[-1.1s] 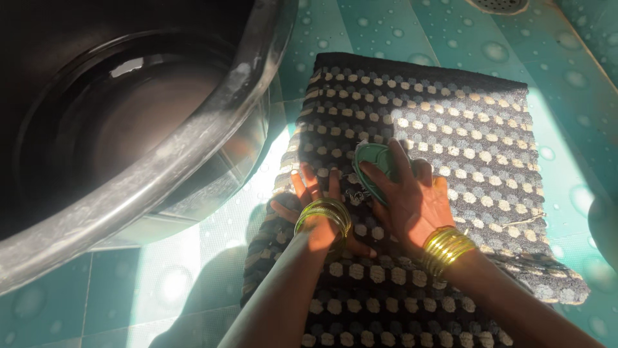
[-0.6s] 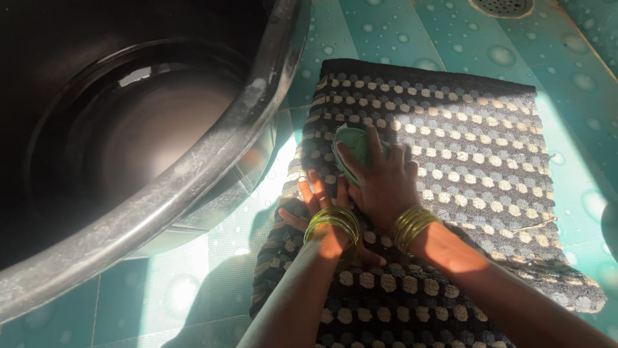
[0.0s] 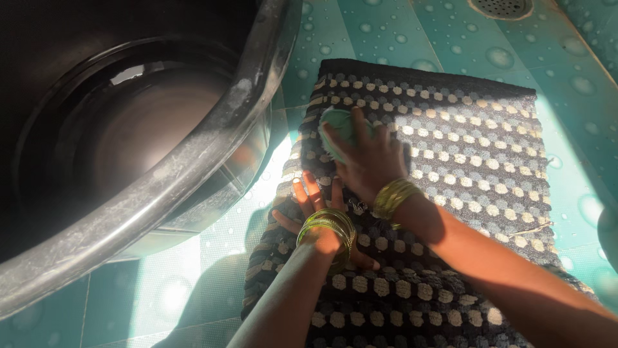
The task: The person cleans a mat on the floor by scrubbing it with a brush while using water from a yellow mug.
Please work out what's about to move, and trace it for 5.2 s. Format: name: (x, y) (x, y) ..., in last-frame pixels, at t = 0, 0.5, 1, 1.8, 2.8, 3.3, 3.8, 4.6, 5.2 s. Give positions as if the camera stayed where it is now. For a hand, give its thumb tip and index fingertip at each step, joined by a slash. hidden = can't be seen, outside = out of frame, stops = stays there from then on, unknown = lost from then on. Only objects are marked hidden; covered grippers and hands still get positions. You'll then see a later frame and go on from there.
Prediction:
green scrub brush: (342, 135) (526, 102) (371, 102) (455, 83) (393, 167) (426, 190) (434, 189) (525, 118) (539, 125)
left hand: (366, 243)/(336, 182) (388, 227)/(331, 163) (375, 216)/(323, 144) (370, 216)/(321, 149) (372, 218)/(321, 145) (370, 219)/(323, 143) (367, 222)/(318, 146) (371, 221)/(323, 139) (367, 225)/(318, 145)
right hand: (353, 163)/(344, 120) (503, 124)/(519, 84) (358, 141)/(356, 102) (443, 108)/(447, 77) (409, 192)/(414, 144) (432, 225)/(412, 182) (428, 233)/(413, 186) (501, 142)/(505, 98) (520, 155)/(526, 113)

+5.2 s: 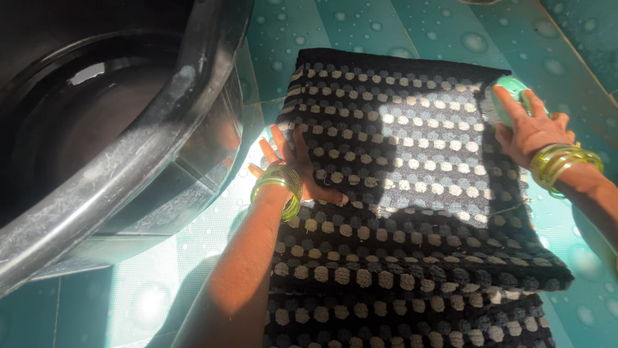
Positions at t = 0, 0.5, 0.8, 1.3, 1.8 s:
green scrub brush: (513, 102) (526, 110) (431, 170) (410, 186) (345, 114)
right hand: (496, 133)/(500, 90) (503, 141)/(512, 98) (436, 211)/(424, 168) (419, 199)/(409, 174) (369, 145)/(346, 119)

